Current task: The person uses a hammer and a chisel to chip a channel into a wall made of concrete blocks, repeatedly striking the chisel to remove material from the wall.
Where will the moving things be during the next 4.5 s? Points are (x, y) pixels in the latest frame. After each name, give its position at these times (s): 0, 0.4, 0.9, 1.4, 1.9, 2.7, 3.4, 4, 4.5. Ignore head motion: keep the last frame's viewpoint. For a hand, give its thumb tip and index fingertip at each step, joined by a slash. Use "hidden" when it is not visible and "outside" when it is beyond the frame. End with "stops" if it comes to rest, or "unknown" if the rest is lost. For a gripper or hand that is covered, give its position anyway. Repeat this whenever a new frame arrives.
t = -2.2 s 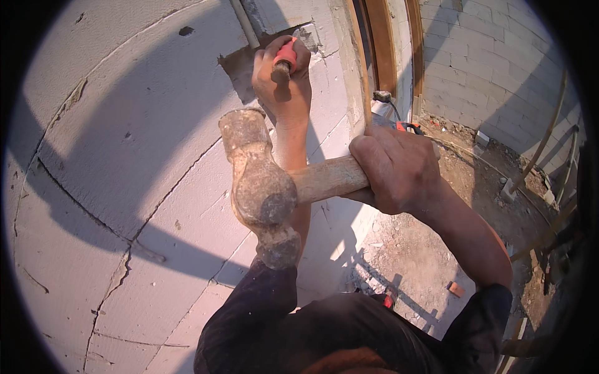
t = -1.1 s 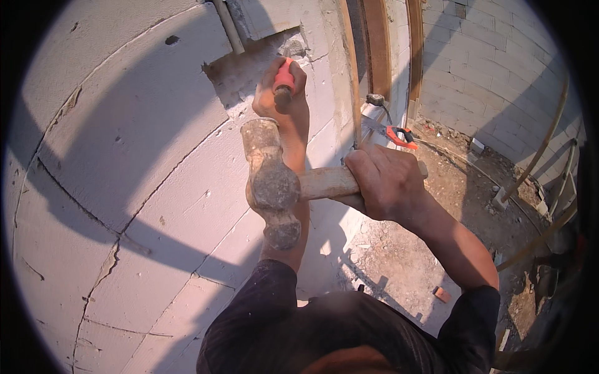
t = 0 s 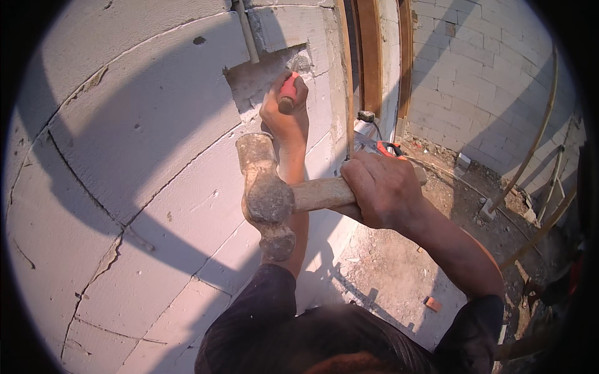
ball-peen hammer with wooden handle: (299, 196) (301, 199) (277, 209) (259, 240) (288, 107) (254, 174) (258, 105) (251, 103) (207, 156)
chisel with red-orange grip: (289, 90) (292, 104) (266, 84) (271, 73) (277, 67) (272, 67) (271, 64) (266, 65) (265, 66)
left hand: (297, 76)/(284, 73) (301, 91)/(293, 86) (282, 67)/(270, 68) (287, 60)/(278, 60) (292, 57)/(282, 58) (286, 54)/(276, 58) (292, 59)/(281, 58) (285, 58)/(277, 56) (284, 53)/(276, 56)
right hand: (325, 185)/(352, 167) (322, 216)/(344, 197) (313, 226)/(340, 203) (321, 196)/(343, 180) (327, 150)/(354, 136) (314, 155)/(338, 132) (292, 147)/(324, 125) (293, 137)/(316, 131) (270, 157)/(299, 141)

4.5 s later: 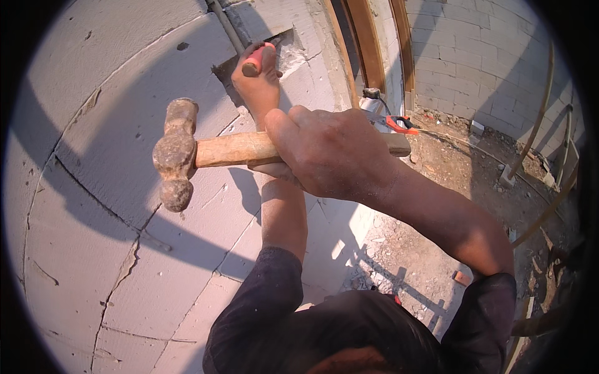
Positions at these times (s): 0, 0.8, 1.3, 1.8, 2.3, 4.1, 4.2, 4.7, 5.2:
ball-peen hammer with wooden handle: (211, 152) (249, 96) (390, 109) (458, 160) (445, 124) (387, 63) (365, 61) (382, 60) (407, 54)
chisel with red-orange grip: (257, 59) (259, 57) (301, 59) (349, 61) (336, 54) (314, 60) (308, 60) (316, 64) (326, 49)
left hand: (273, 44)/(267, 48) (274, 48)/(266, 50) (315, 55)/(305, 47) (377, 61)/(369, 58) (351, 53)/(348, 47) (318, 56)/(316, 56) (315, 57)/(315, 58) (325, 57)/(323, 59) (329, 41)/(330, 44)
right hand: (272, 144)/(299, 125) (292, 125)/(313, 111) (389, 139)/(401, 140) (459, 169)/(456, 185) (448, 136)/(444, 140) (388, 69)/(382, 77) (380, 68)/(374, 78) (387, 70)/(383, 78) (408, 63)/(391, 69)

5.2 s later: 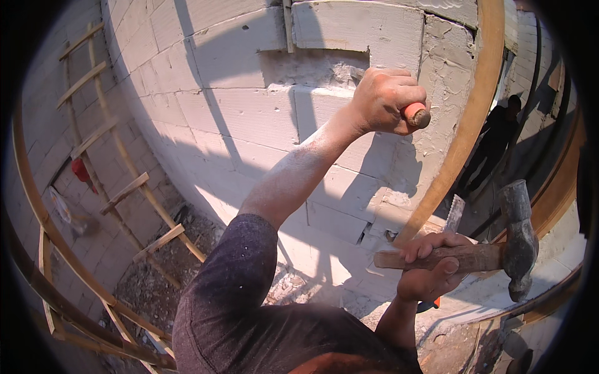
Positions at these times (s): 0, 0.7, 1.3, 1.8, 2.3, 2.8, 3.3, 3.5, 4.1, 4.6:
ball-peen hammer with wooden handle: (487, 257) (484, 231) (467, 201) (423, 210) (356, 296) (335, 339) (366, 347) (382, 362) (396, 365) (400, 352)
chisel with red-orange grip: (398, 106) (403, 101) (399, 93) (378, 103) hidden hidden hidden hidden hidden hidden
left hand: (425, 106)/(410, 107) (422, 106)/(417, 102) (418, 103)/(414, 99) (394, 104)/(387, 105) (291, 308)/(285, 308) (271, 364)/(266, 367) (269, 361)/(263, 365) (289, 362)/(281, 363) (336, 360)/(332, 361) (326, 368)/(319, 373)
right hand: (455, 257)/(445, 232) (452, 207)/(435, 201) (447, 197)/(432, 200) (395, 226)/(397, 222) (352, 313)/(362, 307) (337, 350)/(342, 352) (358, 358)/(361, 347) (375, 369)/(375, 366) (390, 370)/(391, 372) (394, 360)/(396, 357)

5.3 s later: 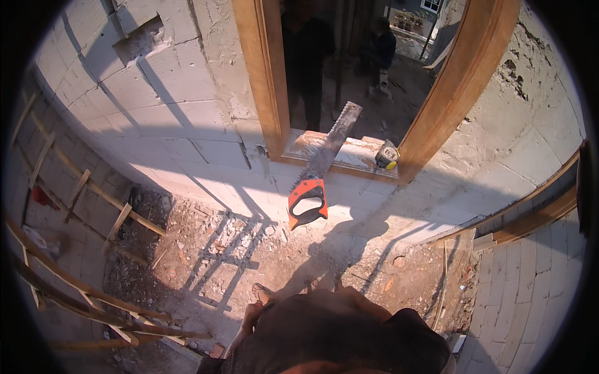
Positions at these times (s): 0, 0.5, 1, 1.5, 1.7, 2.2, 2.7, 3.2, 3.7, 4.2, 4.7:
chisel with red-orange grip: hidden hidden hidden hidden hidden hidden hidden hidden hidden (210, 311) (286, 286)
left hand: (270, 302)/(262, 311) (270, 302)/(263, 311) (272, 301)/(266, 310) (271, 300)/(269, 304) (270, 301)/(266, 308) (268, 303)/(262, 309) (271, 302)/(266, 308) (273, 303)/(268, 309) (271, 305)/(269, 308) (244, 333)/(225, 283) (290, 294)/(293, 282)
right hand: (336, 294)/(342, 283) (340, 293)/(346, 285) (342, 292)/(347, 288) (341, 288)/(346, 288) (341, 288)/(345, 288) (342, 287)/(345, 290) (346, 283)/(349, 290) (342, 281)/(344, 292) (342, 280)/(345, 296) (347, 288)/(352, 297) (342, 286)/(346, 296)

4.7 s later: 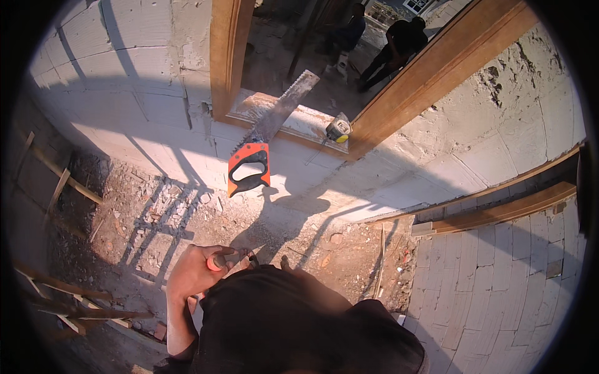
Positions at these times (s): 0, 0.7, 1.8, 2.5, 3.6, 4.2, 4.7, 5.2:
ball-peen hammer with wooden handle: (285, 263) (286, 254) hidden hidden (230, 244) (192, 179) (196, 118) (198, 22)
chisel with red-orange grip: (223, 260) (205, 292) (192, 301) hidden (139, 169) outside outside outside
left hand: (228, 269)/(230, 255) (208, 298)/(209, 294) (190, 283)/(189, 279) (147, 254)/(148, 250) (149, 165)/(146, 167) outside outside outside
right hand: (280, 259)/(284, 269) (284, 256)/(288, 267) (229, 229)/(237, 239) (215, 243)/(221, 242) (224, 245)/(231, 246) (188, 201)/(197, 202) (165, 140)/(182, 133) (152, 55)/(176, 40)

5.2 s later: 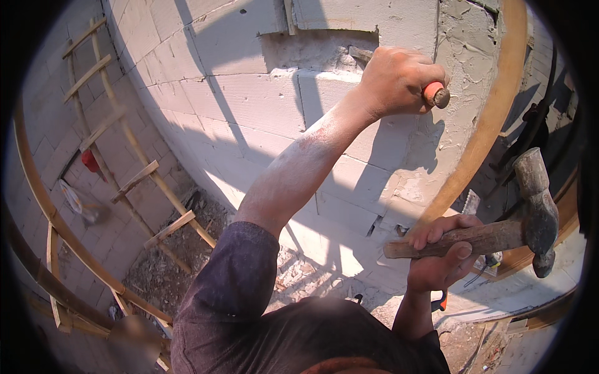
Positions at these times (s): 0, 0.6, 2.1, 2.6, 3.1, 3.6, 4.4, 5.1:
ball-peen hammer with wooden handle: (505, 236) (486, 173) (490, 201) (491, 247) (480, 255) (490, 221) (489, 193) (406, 248)
chisel with red-orange grip: (410, 80) (407, 78) (401, 104) (420, 84) (419, 87) (418, 82) (414, 73) (339, 258)
left hand: (430, 95)/(436, 89) (428, 89)/(433, 83) (432, 109)/(426, 114) (450, 99)/(446, 98) (450, 105)/(448, 104) (440, 93)/(437, 89) (432, 84)/(431, 78) (361, 255)/(354, 259)
right hand: (470, 251)/(461, 215) (457, 191)/(442, 195) (456, 213)/(440, 207) (453, 256)/(444, 241) (443, 257)/(440, 239) (447, 198)/(439, 195) (449, 177)/(437, 182) (384, 269)/(377, 267)

